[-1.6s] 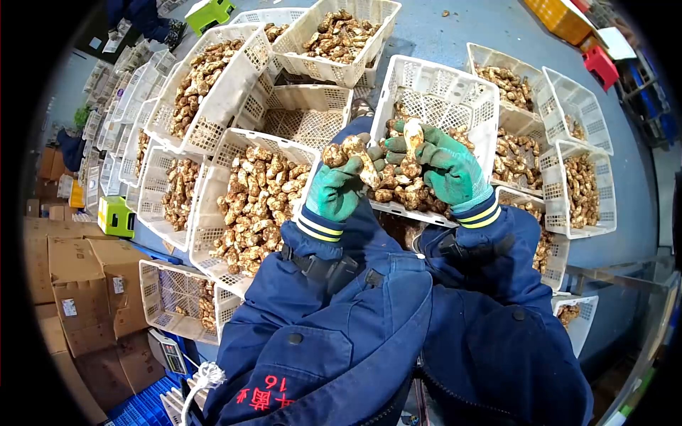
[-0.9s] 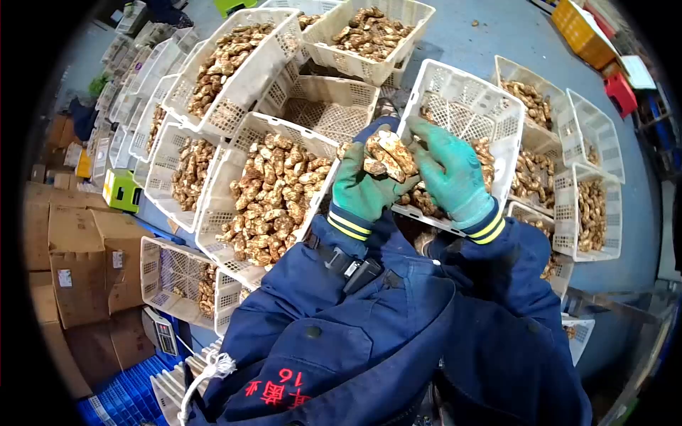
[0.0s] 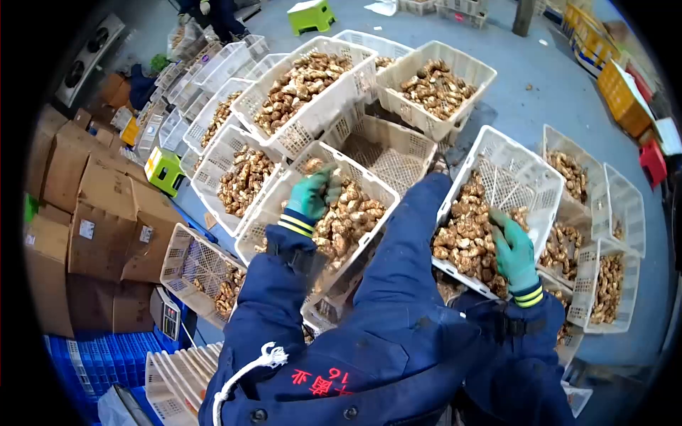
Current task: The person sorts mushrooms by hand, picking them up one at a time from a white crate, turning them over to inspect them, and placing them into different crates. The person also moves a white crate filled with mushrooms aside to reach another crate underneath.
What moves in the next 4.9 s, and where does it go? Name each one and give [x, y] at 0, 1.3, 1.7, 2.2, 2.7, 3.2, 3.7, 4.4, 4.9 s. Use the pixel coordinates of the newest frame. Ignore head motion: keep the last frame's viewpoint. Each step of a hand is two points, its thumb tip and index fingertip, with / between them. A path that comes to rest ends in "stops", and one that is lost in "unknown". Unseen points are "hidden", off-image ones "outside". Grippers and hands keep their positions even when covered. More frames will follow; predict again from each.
small tan mushroom: hidden [409, 214] [367, 214] [280, 118] hidden hidden hidden hidden hidden
left hand: [323, 176]/[338, 165] [399, 220]/[402, 215] [363, 214]/[362, 212] [272, 127]/[292, 124] [394, 188]/[407, 189] [331, 146]/[340, 141] [233, 112]/[225, 109] [257, 133]/[248, 127] [257, 98]/[252, 96]
right hand: [495, 231]/[495, 216] [482, 251]/[477, 242] [462, 273]/[467, 270] [463, 276]/[464, 272] [463, 276]/[463, 271] [465, 273]/[464, 269] [472, 268]/[469, 266] [468, 259]/[468, 264] [467, 260]/[473, 269]

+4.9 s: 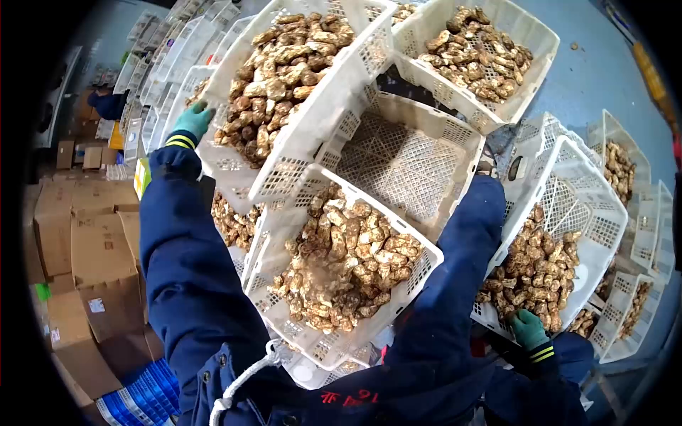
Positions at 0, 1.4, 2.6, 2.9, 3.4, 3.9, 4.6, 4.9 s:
white crate partly filled with mushrooms: [550, 240] [553, 242] [563, 280] [563, 284] [561, 288] [561, 288] [543, 257] [545, 259]
mushroom with round dark cap: hidden hidden hidden hidden [555, 310] [532, 339] [524, 329] [526, 331]
left hand: [212, 112]/[207, 106] [221, 82]/[222, 76] [522, 345]/[519, 330] [528, 342]/[529, 333] [530, 323]/[531, 310] [535, 362]/[546, 333] [526, 334]/[536, 321] [526, 352]/[534, 318]
right hand: [511, 317]/[515, 325] [514, 318]/[516, 322] [520, 337]/[519, 330] [575, 296]/[580, 280] [558, 315]/[563, 299] [526, 355]/[526, 347] [564, 284]/[567, 268] [563, 287]/[565, 282]

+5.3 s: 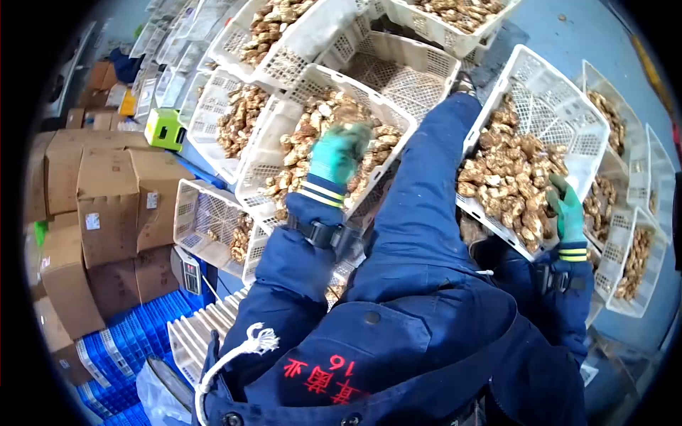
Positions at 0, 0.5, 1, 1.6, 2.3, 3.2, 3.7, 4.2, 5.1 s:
white crate partly filled with mushrooms: [531, 151] [545, 158] [545, 158] [545, 158] [545, 158] [537, 158] stops
mushroom with round dark cap: [347, 115] [513, 185] [503, 197] [511, 210] [335, 36] hidden hidden hidden hidden
long brown-capped mushroom: hidden hidden hidden hidden hidden hidden [489, 140] [536, 167] [524, 186]
left hand: [358, 132]/[361, 115] [500, 195]/[514, 196] [500, 205]/[514, 214] [509, 213]/[518, 213] [332, 61]/[354, 43] [461, 41]/[479, 42] [496, 187]/[503, 194] [502, 166]/[513, 177] [512, 196]/[513, 179]
right hand: [551, 191]/[552, 175] [522, 193]/[526, 151] [541, 202]/[523, 163] [542, 215]/[525, 175] [593, 209]/[582, 199] [558, 195]/[548, 188] [490, 149]/[492, 126] [549, 159]/[534, 142] [550, 186]/[539, 162]

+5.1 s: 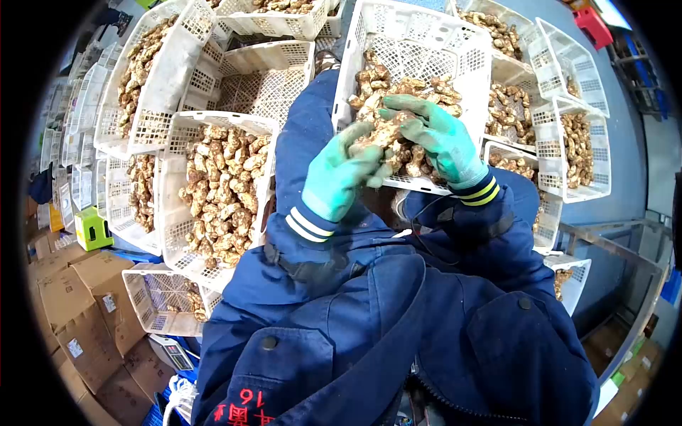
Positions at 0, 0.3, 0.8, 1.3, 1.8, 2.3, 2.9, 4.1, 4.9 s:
long brown-capped mushroom: [384, 134] [391, 139] [361, 139] [362, 144] [328, 141] hidden hidden hidden hidden
slender mottled mushroom: hidden hidden hidden hidden hidden hidden [384, 134] [374, 152] [382, 143]
left hand: [372, 150]/[375, 132] [375, 159]/[397, 161] [349, 154]/[358, 159] [345, 151]/[390, 162] [317, 153]/[347, 158] [174, 160]/[197, 147] [361, 138]/[398, 143] [384, 160]/[371, 130] [372, 168]/[378, 159]
right hand: [407, 119]/[393, 101] [424, 138]/[387, 96] [434, 111]/[419, 100] [379, 131]/[358, 109] [414, 101]/[405, 84] [420, 137]/[422, 122] [393, 152]/[378, 123] [373, 137]/[365, 122] [408, 117]/[377, 101]

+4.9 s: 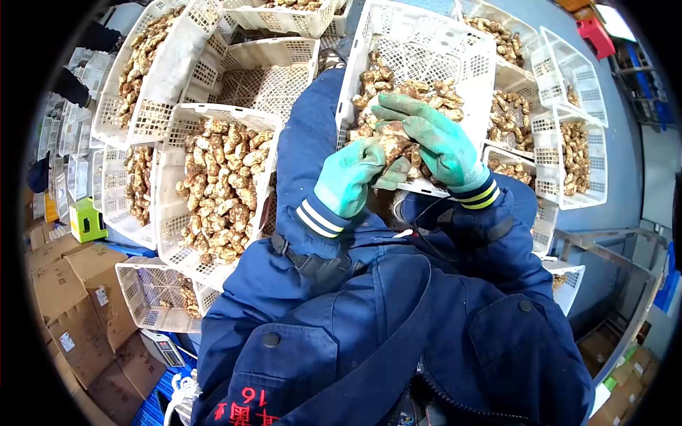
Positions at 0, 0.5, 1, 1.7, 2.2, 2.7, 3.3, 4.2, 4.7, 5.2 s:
white crate partly filled with mushrooms: [416, 94] [416, 94] [416, 94] [416, 94] [416, 94] [405, 70] [417, 85] [417, 85] [410, 87] [409, 84]
slender mottled mushroom: [390, 144] [395, 145] [360, 136] [341, 134] hidden hidden hidden hidden hidden hidden
thick brown-capped mushroom: hidden hidden hidden hidden hidden hidden [391, 117] [387, 132] outside hidden
left hand: [377, 168]/[384, 160] [393, 164]/[384, 142] [347, 140]/[375, 138] [337, 144]/[355, 134] [305, 44]/[339, 53] [371, 123]/[390, 130] [384, 137]/[391, 124] [377, 145]/[388, 150] [376, 148]/[394, 157] [365, 133]/[383, 136]
right hand: [419, 119]/[387, 102] [434, 114]/[413, 86] [449, 113]/[425, 105] [458, 112]/[435, 105] [427, 96]/[420, 90] [380, 79]/[380, 67] [410, 124]/[398, 75] [407, 145]/[380, 107] [381, 31]/[380, 29] [372, 96]/[360, 84]

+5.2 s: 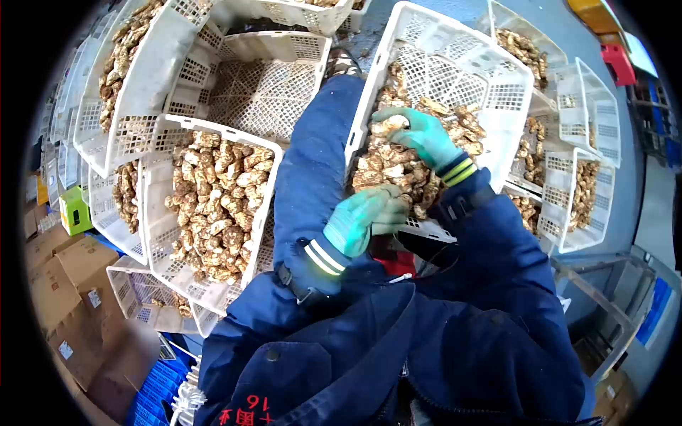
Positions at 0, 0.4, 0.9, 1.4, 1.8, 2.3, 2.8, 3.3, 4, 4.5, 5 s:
white crate partly filled with mushrooms: [435, 119] [440, 125] [440, 125] [440, 125] [440, 125] [440, 125] [437, 131] [434, 120] [452, 146] stops
stubby white mushroom: [389, 126] [417, 209] [306, 191] hidden hidden hidden hidden hidden hidden hidden hidden
cream and brown mushroom: hidden hidden hidden hidden [417, 183] [407, 207] [406, 9] hidden hidden hidden hidden
large mushroom with broad brown cap: hidden hidden hidden hidden hidden hidden hidden hidden [390, 190] [399, 197] [403, 197]
left hand: [381, 193]/[400, 192] [399, 210]/[411, 188] [308, 195]/[302, 166] [371, 207]/[376, 190] [390, 192]/[414, 199] [406, 227]/[397, 203] [412, 241]/[411, 226] [404, 224]/[407, 210] [393, 210]/[403, 181] [401, 222]/[406, 199] [397, 219]/[403, 197]
right hand: [393, 137]/[380, 118] [441, 238]/[409, 176] [423, 197]/[420, 149] [375, 144]/[381, 135] [435, 177]/[410, 151] [427, 221]/[414, 172] [417, 56]/[410, 46] [398, 136]/[393, 124] [402, 252]/[393, 231] [410, 273]/[399, 279] [416, 261]/[402, 267]

